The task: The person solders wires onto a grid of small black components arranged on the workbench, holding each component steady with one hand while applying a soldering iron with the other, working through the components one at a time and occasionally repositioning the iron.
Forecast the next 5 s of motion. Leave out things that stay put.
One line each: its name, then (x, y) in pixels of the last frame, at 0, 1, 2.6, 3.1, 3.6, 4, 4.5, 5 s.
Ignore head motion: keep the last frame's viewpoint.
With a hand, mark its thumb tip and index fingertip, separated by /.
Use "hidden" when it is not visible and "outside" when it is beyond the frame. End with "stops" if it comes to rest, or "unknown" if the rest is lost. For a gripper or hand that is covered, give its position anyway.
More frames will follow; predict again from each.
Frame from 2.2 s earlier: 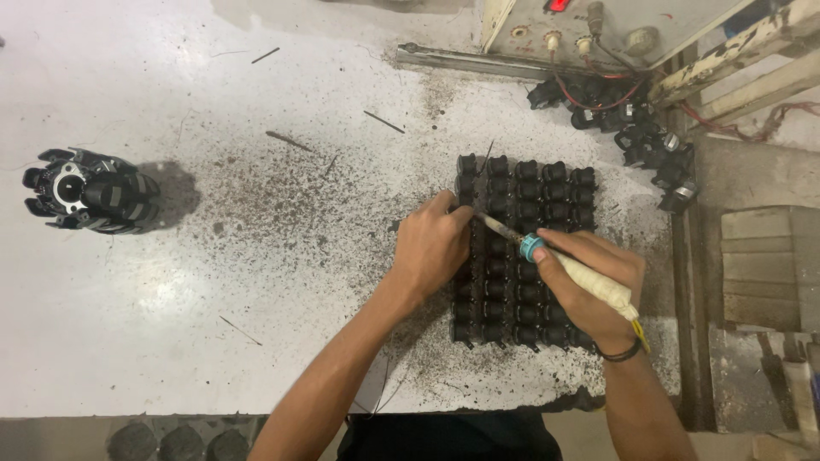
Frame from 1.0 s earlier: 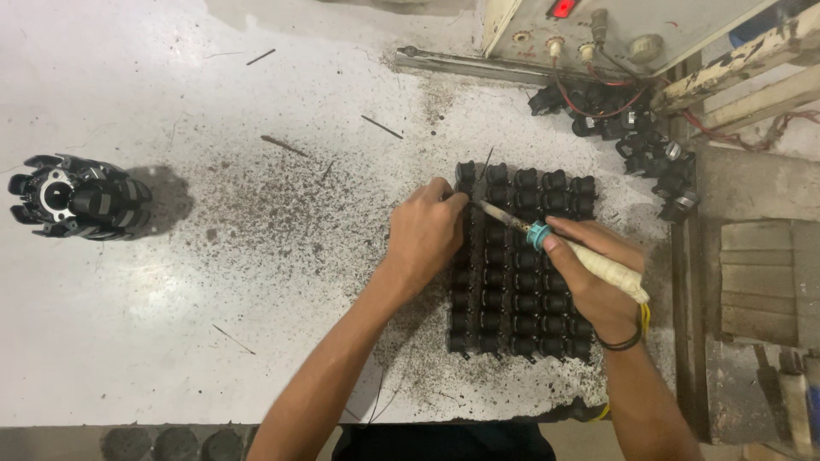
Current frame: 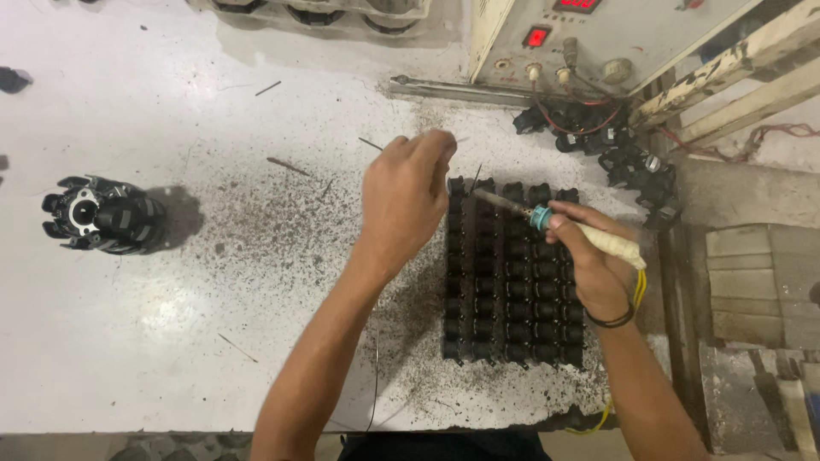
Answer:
soldering iron with teal collar and yellow cord: (564, 227) (549, 213) (621, 312) (682, 364) (764, 434) (796, 444) (750, 390) (750, 390)
cream-handled soldering iron with green cord: hidden hidden hidden hidden hidden (813, 411) (786, 389) (632, 429)
thin solder wire: (377, 359) (390, 325) (380, 333) (408, 373) (436, 413) (457, 444) (442, 453) outside
left hand: (442, 165)/(450, 154) (449, 194)/(453, 195) (462, 174)/(466, 156) outside (471, 417)/(488, 420) (542, 427)/(563, 423) (550, 436)/(570, 433) outside/(631, 460)
right hand: (555, 218)/(554, 201) (536, 205)/(536, 194) (622, 296)/(630, 292) unknown

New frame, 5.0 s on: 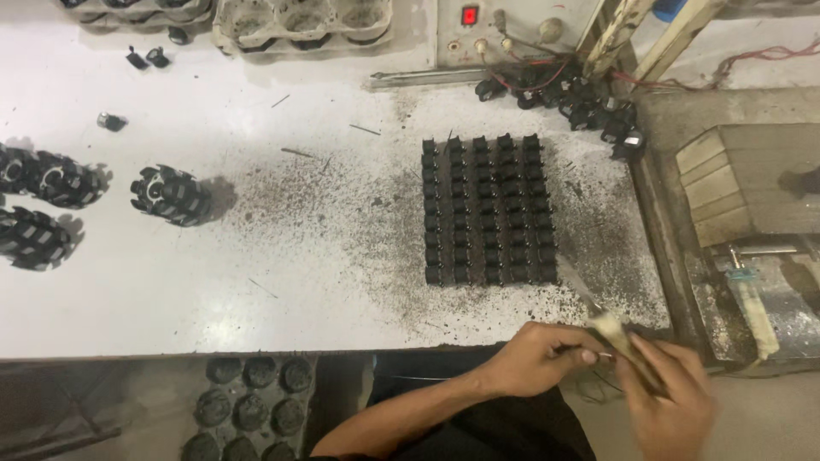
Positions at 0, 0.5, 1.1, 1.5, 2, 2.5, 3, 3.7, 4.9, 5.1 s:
cream-handled soldering iron with green cord: (612, 332) (555, 297) (514, 324) (509, 320) (510, 321) (510, 322) (509, 322) (507, 300) (510, 296) (512, 296)
thin solder wire: (420, 378) (404, 359) (339, 330) hidden hidden hidden hidden hidden hidden hidden
left hand: (592, 356)/(604, 351) (526, 333)/(540, 332) (425, 279)/(428, 271) (427, 284)/(434, 270) (420, 285)/(431, 274) (427, 286)/(432, 274) (427, 284)/(432, 270) (424, 265)/(432, 253) stops
right hand: (618, 357)/(632, 338) (585, 321)/(560, 277) (515, 329)/(512, 307) (511, 324)/(506, 303) (512, 328)/(509, 303) (514, 330)/(509, 307) (513, 332)/(509, 309) (512, 306)/(506, 286) (517, 298)/(510, 277) (518, 300)/(511, 278)

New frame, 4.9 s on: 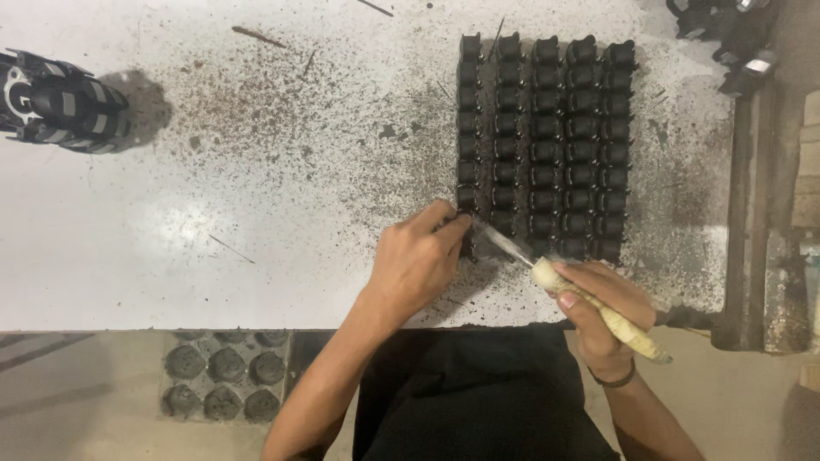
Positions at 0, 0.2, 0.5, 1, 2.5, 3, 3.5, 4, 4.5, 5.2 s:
cream-handled soldering iron with green cord: (566, 288) (568, 286) (573, 283) (567, 263) (564, 258) (570, 227) (563, 226) (567, 228) (563, 231) (564, 202)
left hand: (458, 233)/(467, 218) (457, 232)/(465, 217) (456, 228)/(468, 216) (455, 198)/(472, 182) (460, 198)/(464, 194) (445, 170)/(470, 146) (449, 178)/(464, 167) (456, 179)/(467, 169) (456, 173)/(466, 161) (451, 154)/(466, 142)
right hand: (573, 289)/(567, 261) (572, 290)/(567, 260) (588, 286)/(580, 261) (573, 267)/(566, 239) (566, 259)/(560, 234) (575, 227)/(567, 204) (573, 225)/(563, 202) (569, 226)/(563, 203) (567, 230)/(559, 206) (572, 198)/(564, 177)

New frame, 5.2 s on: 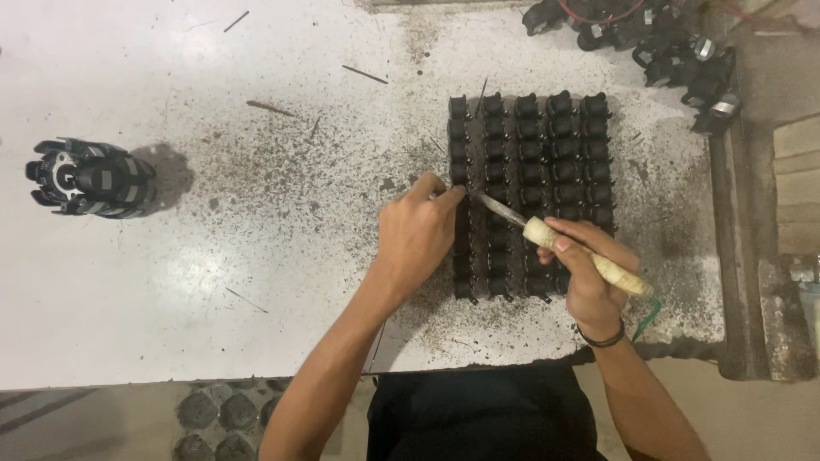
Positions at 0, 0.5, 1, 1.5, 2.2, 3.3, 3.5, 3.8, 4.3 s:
cream-handled soldering iron with green cord: (555, 242) (556, 239) (562, 235) (554, 242) (552, 217) (552, 214) (551, 214) (596, 192) (547, 195)
thin solder wire: (381, 339) (384, 341) (383, 336) (380, 338) (372, 331) (379, 327) (377, 329) (379, 330) (371, 322)
left hand: (446, 202)/(459, 190) (452, 208)/(454, 202) (448, 204)/(458, 196) (453, 200)/(456, 193) (437, 178)/(456, 168) (449, 177)/(458, 169) (448, 179)/(455, 168) (457, 186)/(469, 182) (443, 158)/(457, 148)
right hand: (562, 238)/(552, 218) (563, 233)/(552, 216) (568, 235)/(556, 216) (558, 236)/(549, 218) (561, 213)/(551, 198) (563, 209)/(556, 194) (561, 209)/(552, 193) (606, 188)/(593, 172) (563, 196)/(552, 176)

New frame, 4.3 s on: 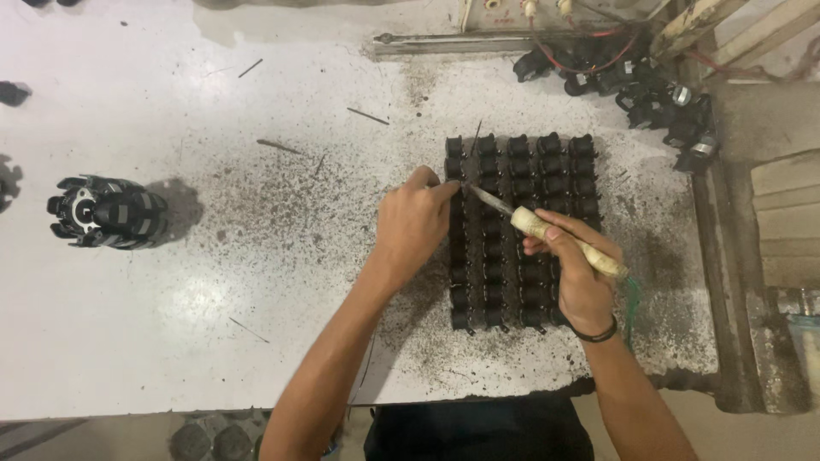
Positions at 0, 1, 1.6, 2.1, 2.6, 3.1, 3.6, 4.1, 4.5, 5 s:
cream-handled soldering iron with green cord: (539, 229) (545, 224) (545, 225) (536, 209) (536, 208) (537, 206) (536, 204) (548, 170) (539, 176) (538, 175)
thin solder wire: (370, 352) (374, 355) (373, 355) (361, 350) (364, 344) (366, 345) (371, 336) (361, 336) (371, 323) (380, 307)
left hand: (440, 193)/(453, 184) (446, 190)/(455, 183) (451, 183)/(456, 180) (442, 160)/(459, 149) (450, 168)/(453, 168) (445, 166)/(454, 163) (452, 159)/(452, 163) (448, 86)/(471, 72) (441, 148)/(452, 139) (450, 144)/(453, 148)
right hand: (554, 230)/(543, 211) (554, 228)/(543, 211) (567, 223)/(554, 206) (549, 210)/(539, 195) (548, 209)/(538, 194) (553, 207)/(544, 192) (555, 205)/(544, 190) (560, 173)/(547, 157) (551, 177)/(538, 161) (549, 174)/(537, 161)

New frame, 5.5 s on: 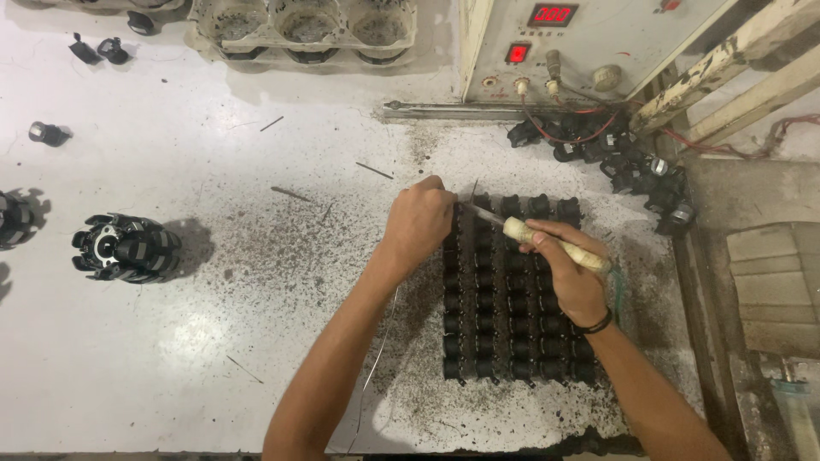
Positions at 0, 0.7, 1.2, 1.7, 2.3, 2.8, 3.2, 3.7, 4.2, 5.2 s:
cream-handled soldering iron with green cord: (528, 236) (574, 217) (556, 235) (560, 234) (561, 234) (560, 235) (576, 254) (561, 252) (564, 254) (565, 276)
thin solder wire: (381, 348) (361, 394) (370, 413) (372, 411) (375, 413) (373, 409) (374, 410) stops
left hand: (447, 201)/(451, 205) (462, 198)/(460, 205) (472, 206)/(484, 199) (478, 197)/(484, 199) (477, 203)/(476, 207) (478, 199)/(477, 199) (473, 210)/(477, 204) (482, 219)/(485, 217) (478, 220)/(483, 219) (476, 241)/(481, 236)
right hand: (540, 235)/(532, 221) (580, 219)/(570, 204) (569, 236)/(561, 222) (574, 234)/(562, 221) (579, 232)/(567, 221) (573, 234)/(562, 221) (591, 250)/(583, 234) (578, 252)/(566, 239) (582, 252)/(572, 240) (579, 278)/(569, 263)

